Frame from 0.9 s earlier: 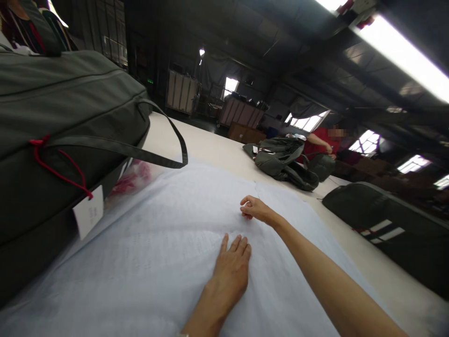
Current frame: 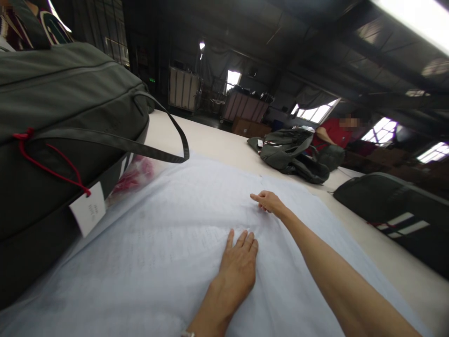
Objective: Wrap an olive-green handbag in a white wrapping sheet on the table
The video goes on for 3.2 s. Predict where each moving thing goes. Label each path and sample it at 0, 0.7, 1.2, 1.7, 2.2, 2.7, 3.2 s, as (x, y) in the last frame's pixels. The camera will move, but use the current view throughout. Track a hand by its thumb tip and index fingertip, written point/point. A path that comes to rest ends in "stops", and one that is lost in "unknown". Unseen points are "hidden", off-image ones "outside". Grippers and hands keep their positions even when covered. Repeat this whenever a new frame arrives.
right hand: (251, 196)/(256, 201) (273, 244)/(268, 221) outside unknown

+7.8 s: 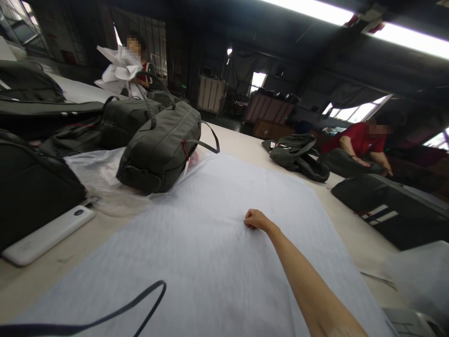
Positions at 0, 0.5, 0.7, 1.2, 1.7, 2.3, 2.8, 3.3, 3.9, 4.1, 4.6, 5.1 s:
white wrapping sheet: (217, 257) (217, 257) (217, 257) (217, 257) (217, 257) (217, 257) (225, 298) (222, 309) (229, 310) (229, 309) (227, 300) (230, 294)
right hand: (243, 220)/(246, 221) (259, 217)/(259, 217) (247, 236)/(248, 223) outside outside unknown

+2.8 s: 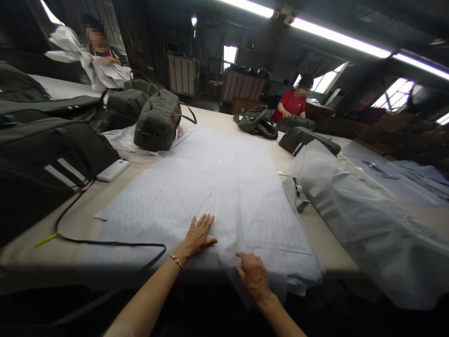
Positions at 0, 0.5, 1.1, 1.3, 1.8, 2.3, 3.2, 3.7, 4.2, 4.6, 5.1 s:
left hand: (215, 238)/(214, 218) (213, 241)/(212, 222) (206, 274)/(220, 257) (210, 262)/(215, 246) (211, 263)/(219, 242) (214, 255)/(222, 241) unknown
right hand: (241, 266)/(236, 254) (253, 259)/(249, 252) (225, 298)/(222, 273) (222, 309)/(217, 281) (229, 264)/(226, 244) (230, 266)/(227, 243) (307, 195)/(304, 200) (310, 190)/(311, 199) (306, 206)/(310, 211) (221, 215)/(217, 208) (216, 219)/(218, 213)

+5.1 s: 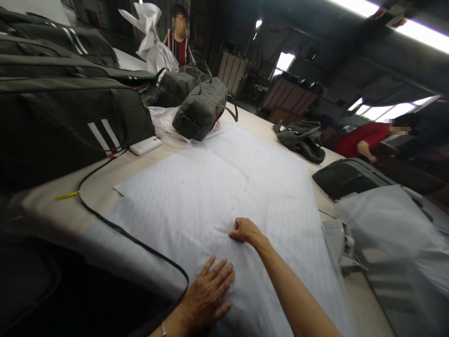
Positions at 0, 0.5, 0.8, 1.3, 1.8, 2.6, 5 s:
left hand: (224, 303)/(236, 276) (225, 302)/(237, 277) (228, 305)/(238, 275) (220, 261)/(223, 235) (233, 242)/(234, 221) (234, 251)/(241, 234) (235, 254)/(238, 247)
right hand: (232, 237)/(236, 232) (239, 236)/(245, 237) (243, 228)/(244, 225) (228, 237)/(234, 221) (234, 214)/(239, 201) (313, 250)/(311, 242) (338, 272)/(335, 275)

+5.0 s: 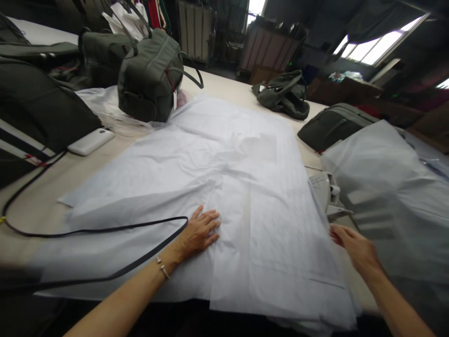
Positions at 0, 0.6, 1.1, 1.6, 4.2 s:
white wrapping sheet: (210, 183) (210, 183) (210, 183) (210, 183) (213, 191)
left hand: (217, 234)/(220, 227) (216, 231)/(220, 227) (214, 230)/(218, 228) (215, 232)/(218, 228) (212, 274)/(204, 282)
right hand: (322, 224)/(320, 226) (212, 253)/(214, 259) (212, 248)/(212, 242) (211, 251)/(226, 250) (233, 318)/(235, 288)

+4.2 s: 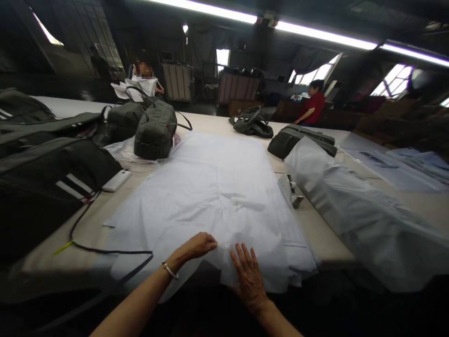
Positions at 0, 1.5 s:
white wrapping sheet: (210, 201) (207, 211)
left hand: (216, 245)/(213, 254) (222, 262)/(223, 253)
right hand: (235, 276)/(231, 251) (238, 248)/(238, 246)

